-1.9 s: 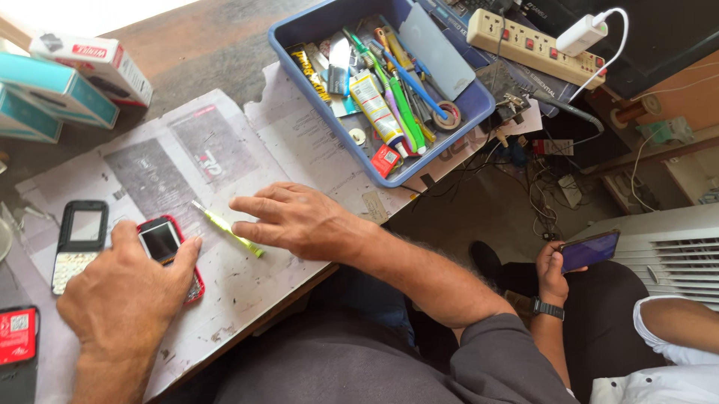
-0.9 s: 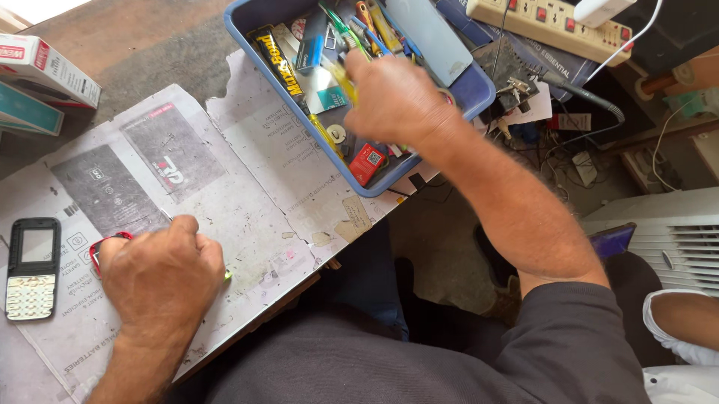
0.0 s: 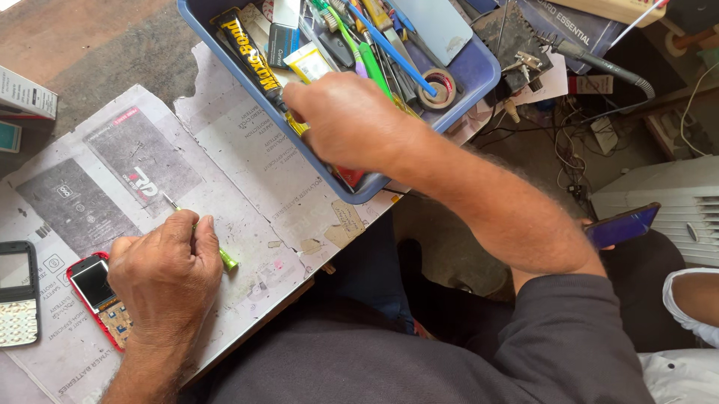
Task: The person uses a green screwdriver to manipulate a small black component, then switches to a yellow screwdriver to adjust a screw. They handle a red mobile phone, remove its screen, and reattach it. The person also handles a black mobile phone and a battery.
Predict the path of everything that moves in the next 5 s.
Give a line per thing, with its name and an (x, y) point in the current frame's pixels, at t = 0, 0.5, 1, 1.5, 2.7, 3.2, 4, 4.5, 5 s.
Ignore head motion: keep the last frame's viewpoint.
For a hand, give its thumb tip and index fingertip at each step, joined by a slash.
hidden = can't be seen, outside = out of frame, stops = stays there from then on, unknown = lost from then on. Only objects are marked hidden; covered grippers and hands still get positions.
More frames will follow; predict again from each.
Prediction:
yellow screwdriver: (300, 126) (302, 122) (300, 125) (319, 120) (228, 200) (195, 283) (180, 306) (157, 352) (172, 369)
left hand: (211, 221)/(197, 228) (216, 229)/(204, 233) (210, 229)/(201, 231) (215, 234)/(205, 237) (121, 311)/(87, 306) (154, 381)/(135, 371) (148, 377)/(134, 375) (115, 379)/(99, 369) (119, 371)/(101, 365)
right hand: (309, 127)/(303, 113) (311, 132)/(294, 92) (316, 136)/(294, 99) (321, 108)/(308, 103) (239, 178)/(221, 175) (202, 256)/(192, 276) (194, 275)/(190, 277) (195, 336)/(189, 335) (190, 352)/(180, 371)

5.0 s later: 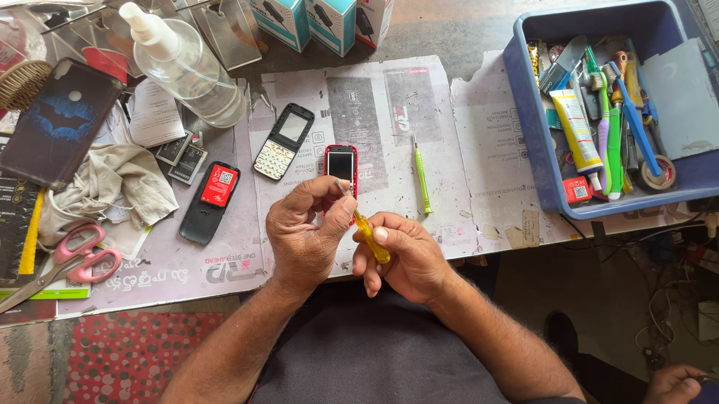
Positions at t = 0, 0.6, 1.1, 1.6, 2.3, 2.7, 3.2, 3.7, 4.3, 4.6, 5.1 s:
yellow screwdriver: (365, 229) (363, 231) (366, 224) (374, 227) (380, 227) (375, 227) (534, 221) (592, 153) hidden hidden hidden
left hand: (350, 202)/(345, 190) (352, 202)/(346, 187) (350, 209)/(347, 188) (354, 211)/(348, 189) (357, 206)/(346, 184) (345, 186)/(347, 187) (310, 159)/(310, 177) (333, 160)/(319, 183) (335, 153)/(324, 173) (363, 153)/(340, 177) (373, 155)/(345, 175)
right hand: (382, 227)/(360, 236) (375, 236)/(363, 237) (366, 249)/(378, 234) (365, 245)/(387, 231) (370, 241)/(393, 232) (377, 243)/(385, 231) (532, 224)/(540, 219) (576, 159)/(595, 147) (569, 155)/(576, 149) (569, 146)/(562, 138) (574, 149)/(569, 130)

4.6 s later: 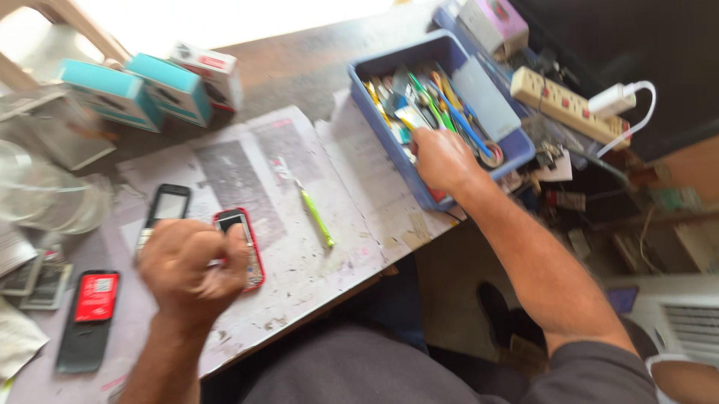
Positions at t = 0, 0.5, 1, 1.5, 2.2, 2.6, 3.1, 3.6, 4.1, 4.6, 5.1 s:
red mobile phone: (240, 247) (240, 247) (240, 247) (240, 247) (224, 267) (199, 268) (205, 264) (206, 264) (219, 265) (228, 267) (227, 268)
flat black pry tool: hidden hidden hidden (399, 178) (272, 243) (265, 245) (283, 247) (259, 263) (254, 237) (258, 222) (256, 226)
left hand: (238, 228)/(219, 261) (248, 227)/(224, 258) (239, 232)/(220, 260) (202, 241)/(177, 241) (244, 259)/(213, 249) (193, 242)/(205, 231) (168, 239)/(218, 226) (156, 243)/(217, 230) (169, 241)/(232, 231) (184, 243)/(243, 234) (184, 245)/(245, 233)
right hand: (425, 158)/(417, 152) (429, 159)/(420, 144) (423, 168)/(411, 162) (409, 161)/(412, 154) (272, 242)/(269, 227) (273, 236)/(264, 218) (287, 248)/(275, 221) (260, 261)/(257, 240) (257, 235)/(270, 222) (261, 223)/(270, 204) (259, 224)/(268, 205)

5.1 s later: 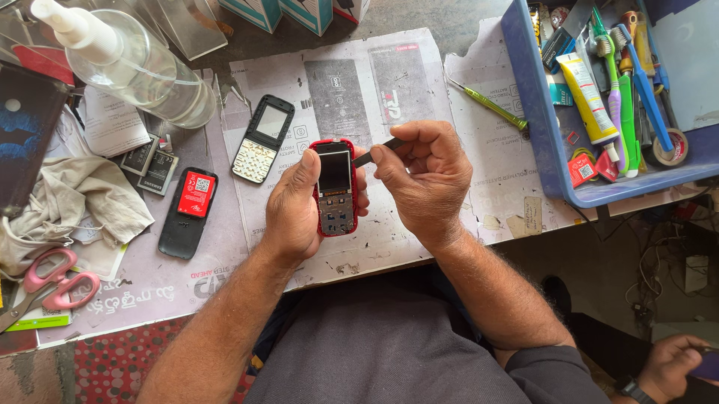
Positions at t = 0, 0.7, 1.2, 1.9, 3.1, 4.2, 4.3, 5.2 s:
red mobile phone: (335, 189) (338, 190) (332, 193) (331, 192) (338, 186) (353, 170) (355, 170) (344, 175)
flat black pry tool: (376, 153) (375, 154) (372, 155) (378, 157) (369, 176) hidden hidden hidden
left hand: (303, 153)/(359, 156) (309, 160)/(358, 157) (293, 152)/(351, 162) (291, 148)/(357, 158) (308, 156)/(352, 155) (349, 187)/(350, 141) (348, 187)/(351, 141) (343, 185)/(349, 140)
right hand: (378, 151)/(396, 133) (369, 152)/(389, 138) (369, 159)/(379, 145) (373, 153)/(388, 147) (359, 193)/(355, 143) (370, 185)/(378, 165) (368, 188)/(371, 165) (365, 184)/(370, 160)

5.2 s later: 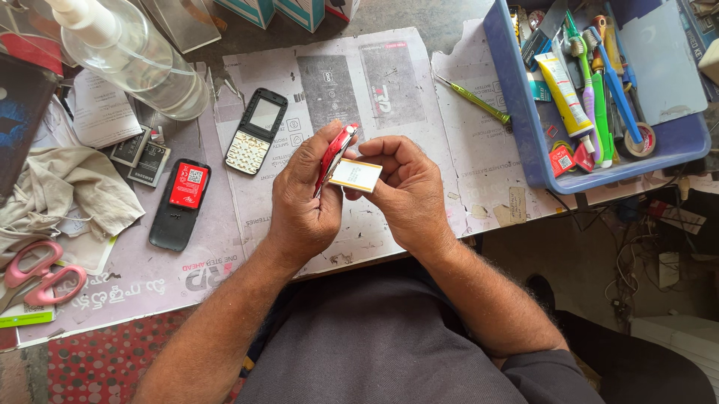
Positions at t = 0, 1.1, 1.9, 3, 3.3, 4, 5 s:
red mobile phone: (335, 160) (340, 149) (338, 154) (325, 167) (323, 175) (326, 186) (325, 185)
flat black pry tool: hidden hidden hidden (402, 176) (403, 144) (363, 125) (364, 139)
left hand: (334, 173)/(340, 126) (348, 162)/(351, 120) (345, 169)/(353, 131) (325, 156)/(332, 126) (320, 152)/(334, 135) (329, 164)/(343, 142) (323, 160)/(338, 147)
right hand: (355, 170)/(359, 149) (357, 164)/(364, 141) (352, 159)/(360, 134) (416, 177)/(406, 171) (401, 152)/(403, 135) (364, 123)/(375, 105) (363, 137)/(374, 121)

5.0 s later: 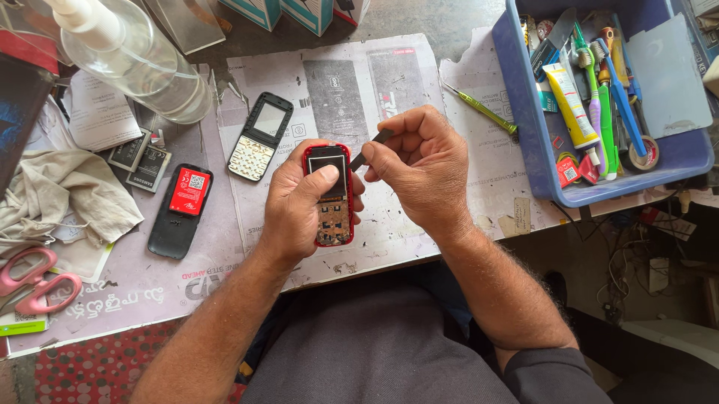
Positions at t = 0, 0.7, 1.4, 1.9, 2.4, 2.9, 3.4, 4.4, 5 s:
flat black pry tool: (371, 149) (362, 153) (367, 153) (364, 153) (373, 162) (361, 175) (360, 173) (359, 172) (371, 166)
left hand: (328, 170)/(343, 156) (329, 167)/(339, 159) (308, 154)/(346, 163) (300, 149)/(338, 164) (305, 148)/(341, 158) (291, 148)/(326, 153) (294, 148)/(334, 155) (294, 145)/(346, 158) (283, 145)/(346, 158)
right hand: (370, 147)/(382, 131) (357, 151)/(376, 140) (369, 148)/(377, 136) (367, 149)/(379, 137) (375, 154)/(395, 147) (359, 170)/(375, 158) (358, 171)/(372, 158) (360, 170)/(370, 156) (372, 160)/(384, 148)

